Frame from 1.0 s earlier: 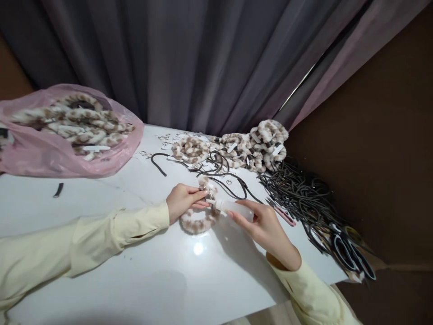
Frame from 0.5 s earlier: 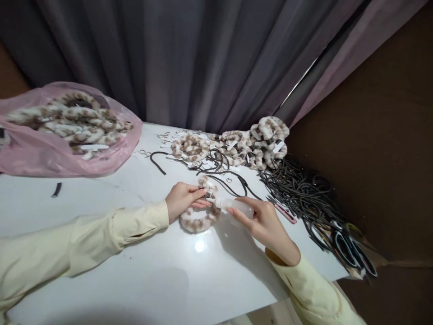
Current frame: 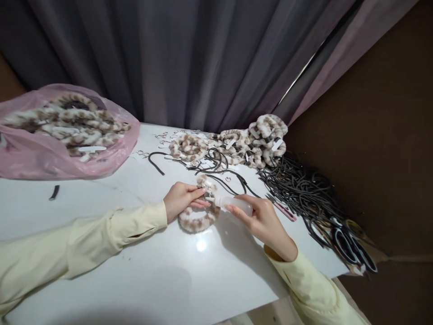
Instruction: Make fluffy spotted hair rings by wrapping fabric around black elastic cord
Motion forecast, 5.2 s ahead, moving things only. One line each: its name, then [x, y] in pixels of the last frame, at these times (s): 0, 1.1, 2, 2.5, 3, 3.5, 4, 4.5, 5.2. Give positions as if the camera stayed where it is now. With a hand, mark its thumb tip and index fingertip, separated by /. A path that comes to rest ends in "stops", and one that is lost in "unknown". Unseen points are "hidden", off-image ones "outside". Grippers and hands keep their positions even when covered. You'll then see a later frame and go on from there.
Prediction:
small white glue bottle: [234, 205] [236, 204] [236, 205] [236, 205] [236, 205] [236, 205] [251, 200] [284, 169] [261, 173]
right hand: [229, 205]/[232, 206] [231, 203]/[233, 206] [232, 202]/[235, 206] [231, 203]/[234, 206] [231, 202]/[234, 205] [232, 202]/[234, 206] [247, 197]/[247, 203] [284, 171]/[274, 175] [274, 191]/[278, 194]

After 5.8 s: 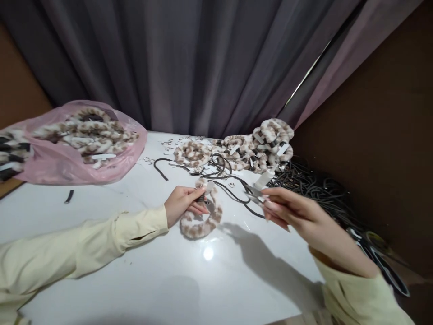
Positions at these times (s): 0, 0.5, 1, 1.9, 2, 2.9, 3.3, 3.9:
pink utility knife: [264, 200] [223, 210] [221, 206] stops
left hand: [209, 186]/[208, 200] [201, 184]/[204, 195] [199, 184]/[205, 194] [202, 184]/[206, 196] [203, 184]/[206, 195] [207, 185]/[207, 196] stops
right hand: [271, 203]/[264, 201] [220, 211]/[232, 218] [216, 209]/[226, 215] stops

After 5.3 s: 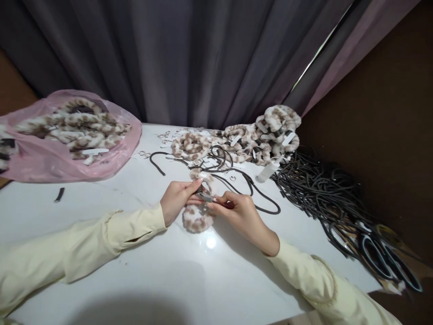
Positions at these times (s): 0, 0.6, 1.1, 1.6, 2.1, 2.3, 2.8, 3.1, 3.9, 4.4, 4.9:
fluffy spotted hair ring: [200, 205] [201, 204] [202, 197] [203, 197] [203, 197] [203, 197] [203, 195] stops
right hand: [210, 204]/[224, 212] [210, 201]/[221, 211] [210, 197]/[220, 207] [214, 200]/[224, 209] [212, 199]/[220, 209] [210, 199]/[218, 209] [207, 198]/[218, 206] [210, 199]/[219, 206] [209, 196]/[217, 206] [207, 195]/[215, 204] [210, 198]/[221, 207]

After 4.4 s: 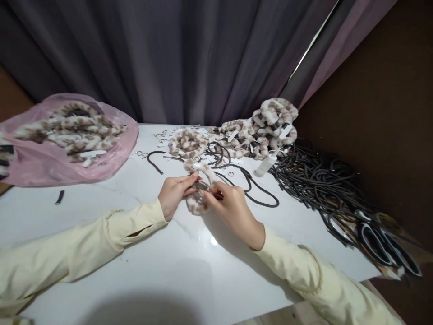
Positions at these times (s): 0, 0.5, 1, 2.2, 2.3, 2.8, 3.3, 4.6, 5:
right hand: [205, 192]/[213, 200] [208, 194]/[219, 202] [207, 192]/[216, 198] [210, 188]/[220, 196] [211, 186]/[223, 195] [208, 189]/[220, 196] [209, 190]/[221, 196] [208, 188]/[219, 194] [205, 186]/[216, 192]

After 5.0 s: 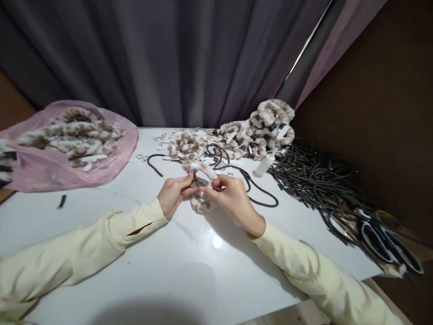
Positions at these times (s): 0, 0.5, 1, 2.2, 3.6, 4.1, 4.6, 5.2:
fluffy spotted hair ring: [201, 188] [201, 188] [202, 188] [200, 187] [200, 186] [198, 182] [204, 198] [195, 206]
pink utility knife: [212, 185] [212, 186] [212, 186] [211, 186] [210, 185] [205, 183] [245, 193] [276, 211]
left hand: [197, 172]/[204, 181] [197, 172]/[204, 179] [198, 173]/[202, 184] [196, 170]/[202, 178] [193, 169]/[200, 177] [191, 169]/[199, 175] [197, 171]/[203, 181] [193, 201]/[205, 194]
right hand: [204, 187]/[216, 193] [204, 189]/[215, 194] [205, 189]/[214, 195] [204, 188]/[214, 194] [204, 188]/[212, 193] [199, 185]/[206, 191] [236, 195]/[251, 203] [265, 207]/[275, 213]

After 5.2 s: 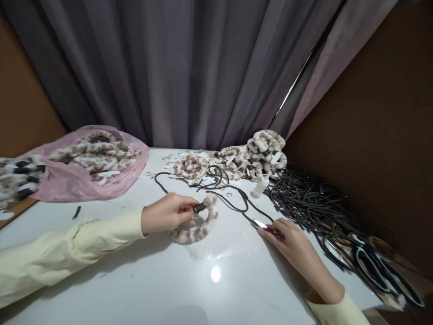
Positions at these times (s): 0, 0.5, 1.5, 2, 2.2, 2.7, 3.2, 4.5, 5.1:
fluffy spotted hair ring: [196, 222] [198, 227] [190, 254] [189, 253] [189, 255] [191, 254] [190, 255] [186, 216] [192, 229]
left hand: [195, 217]/[206, 211] [194, 217]/[198, 217] [198, 228]/[196, 232] [197, 228]/[196, 231] [196, 229]/[196, 231] [196, 225]/[195, 230] [197, 223]/[197, 222] [193, 131]/[188, 132] [195, 257]/[194, 252]
right hand: [261, 227]/[271, 234] [202, 224]/[197, 216] [204, 240]/[207, 230] [204, 237]/[202, 228] [205, 236]/[205, 227] [206, 233]/[204, 212] [203, 238]/[204, 221] unknown

